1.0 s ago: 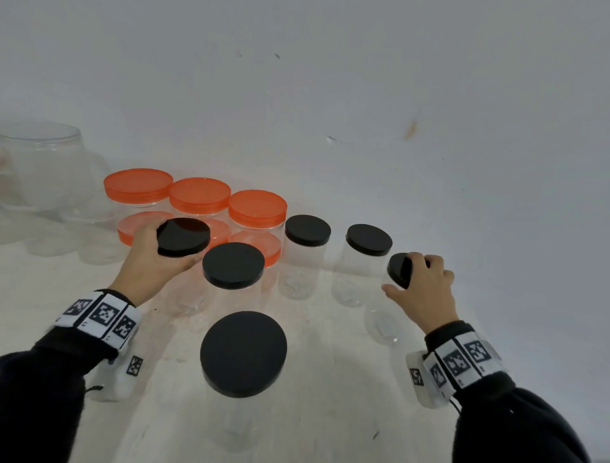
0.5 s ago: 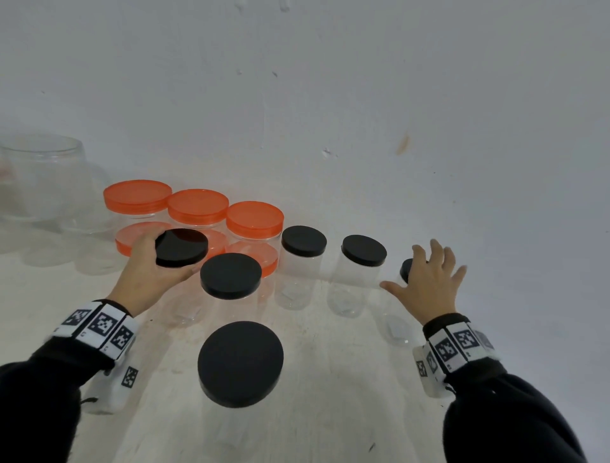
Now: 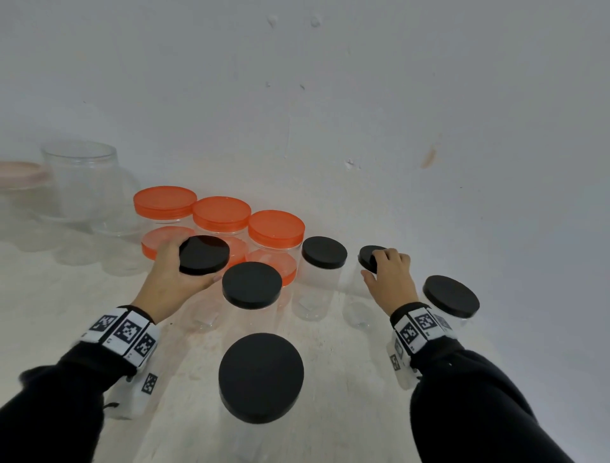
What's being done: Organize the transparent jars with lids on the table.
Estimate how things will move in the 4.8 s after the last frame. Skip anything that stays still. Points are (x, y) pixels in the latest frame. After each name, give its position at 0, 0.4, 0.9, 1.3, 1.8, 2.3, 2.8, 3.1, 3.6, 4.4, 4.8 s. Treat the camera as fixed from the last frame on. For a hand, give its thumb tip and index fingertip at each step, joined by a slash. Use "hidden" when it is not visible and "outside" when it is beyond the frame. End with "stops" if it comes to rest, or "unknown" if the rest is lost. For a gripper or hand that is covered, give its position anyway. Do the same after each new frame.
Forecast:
clear jar with black lid: (439, 320) (439, 320) (439, 320) (430, 318) (409, 298) (401, 297) stops
clear jar with black lid: (258, 406) (258, 406) (258, 406) (258, 406) (258, 406) (258, 406) (258, 406) (253, 408) (384, 341) (415, 334) (418, 334)
right hand: (364, 268)/(374, 255) (357, 269)/(365, 259) (378, 275)/(396, 254) (419, 304)/(447, 285) (395, 285)/(421, 268) (388, 285)/(414, 267) (310, 325)/(312, 301) (243, 440)/(246, 340) (372, 338)/(395, 293) (401, 327)/(430, 293) (370, 323)/(413, 278)

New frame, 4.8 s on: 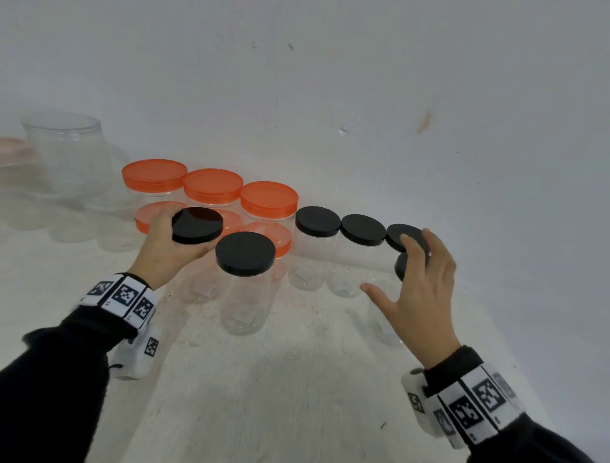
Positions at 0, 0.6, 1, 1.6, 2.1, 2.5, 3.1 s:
clear jar with black lid: (198, 254) (197, 253) (250, 278) (298, 279) (307, 276) stops
clear jar with black lid: (244, 283) (247, 282) (332, 297) (352, 288) (353, 284) stops
left hand: (221, 242)/(205, 212) (215, 247)/(196, 210) (266, 279)/(248, 227) (315, 279)/(298, 235) (322, 273)/(302, 228) (321, 276)/(296, 226) (324, 288)/(321, 228)
right hand: (361, 287)/(403, 242) (229, 286)/(242, 245) (320, 310)/(336, 271) (346, 311)/(357, 270) (351, 311)/(359, 270) (367, 307)/(393, 256) (391, 305)/(405, 250)

